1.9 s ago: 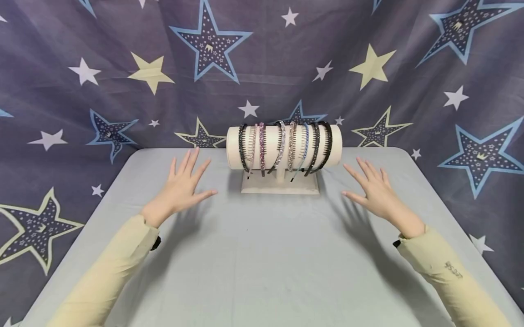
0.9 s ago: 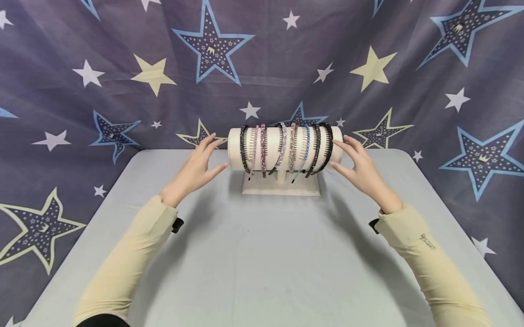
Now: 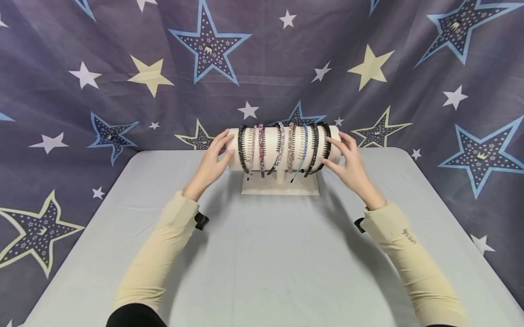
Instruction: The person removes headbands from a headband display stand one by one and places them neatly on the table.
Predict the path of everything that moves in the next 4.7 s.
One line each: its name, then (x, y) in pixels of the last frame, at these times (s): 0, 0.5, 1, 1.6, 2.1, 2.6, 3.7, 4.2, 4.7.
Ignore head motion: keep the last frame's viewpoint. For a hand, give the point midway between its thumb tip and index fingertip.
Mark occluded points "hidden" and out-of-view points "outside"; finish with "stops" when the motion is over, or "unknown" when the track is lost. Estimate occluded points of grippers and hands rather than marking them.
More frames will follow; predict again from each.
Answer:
black toothed headband: (328, 145) (328, 145) (335, 143) (341, 143) (346, 141) (351, 141) (354, 165) (347, 179) (344, 185)
right hand: (319, 150) (319, 151) (327, 149) (335, 148) (344, 144) (354, 142) (367, 159) (362, 169) (358, 175)

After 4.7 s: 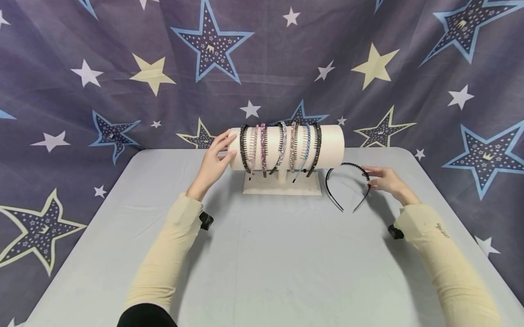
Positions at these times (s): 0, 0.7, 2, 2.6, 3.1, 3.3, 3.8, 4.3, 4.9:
right hand: (361, 175) (361, 178) (361, 179) (355, 167) (348, 164) (344, 164) (327, 160) (314, 154) (308, 149)

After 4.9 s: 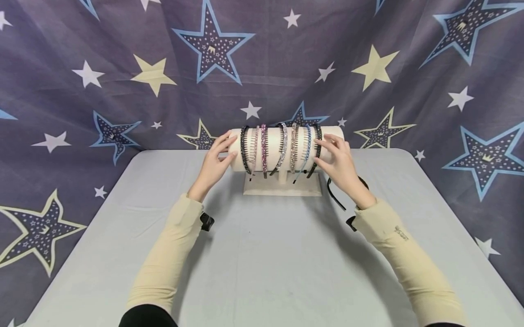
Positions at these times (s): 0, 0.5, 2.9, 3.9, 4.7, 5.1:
black toothed headband: (318, 149) (319, 149) (344, 145) (357, 151) (367, 161) (372, 169)
right hand: (309, 150) (308, 150) (337, 150) (360, 153) (382, 159) (389, 164)

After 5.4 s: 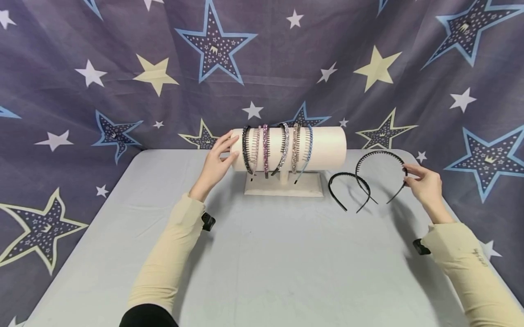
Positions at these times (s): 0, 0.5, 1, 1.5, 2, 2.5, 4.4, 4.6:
black toothed headband: (381, 175) (388, 181) (394, 186) (397, 191) stops
right hand: (397, 170) (404, 177) (410, 183) (412, 186) (412, 186) (411, 190) (354, 159) (347, 159)

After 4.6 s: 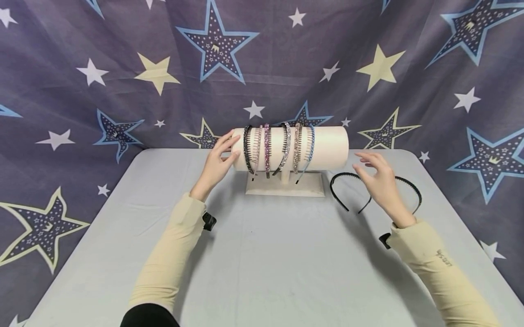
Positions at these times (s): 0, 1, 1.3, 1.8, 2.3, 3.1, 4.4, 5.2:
blue headband: (312, 150) (312, 150) (312, 150) (311, 149) (316, 149) (336, 147) (353, 150) (359, 157)
right hand: (349, 159) (306, 158) (302, 157) (298, 156) (302, 155) (324, 155) (350, 151) (366, 156)

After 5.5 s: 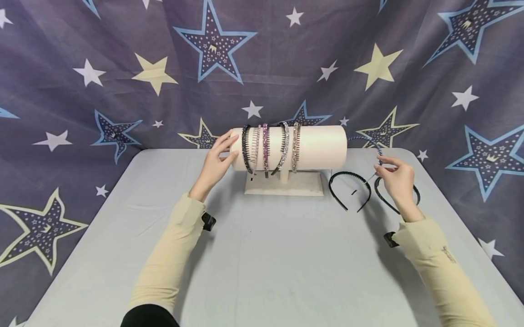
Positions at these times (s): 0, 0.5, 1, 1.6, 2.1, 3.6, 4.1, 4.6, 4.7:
blue headband: (359, 163) (360, 177) (366, 189) (383, 205) (397, 219) (414, 241) stops
right hand: (371, 161) (378, 172) (387, 183) (406, 199) (417, 211) (428, 233) unknown

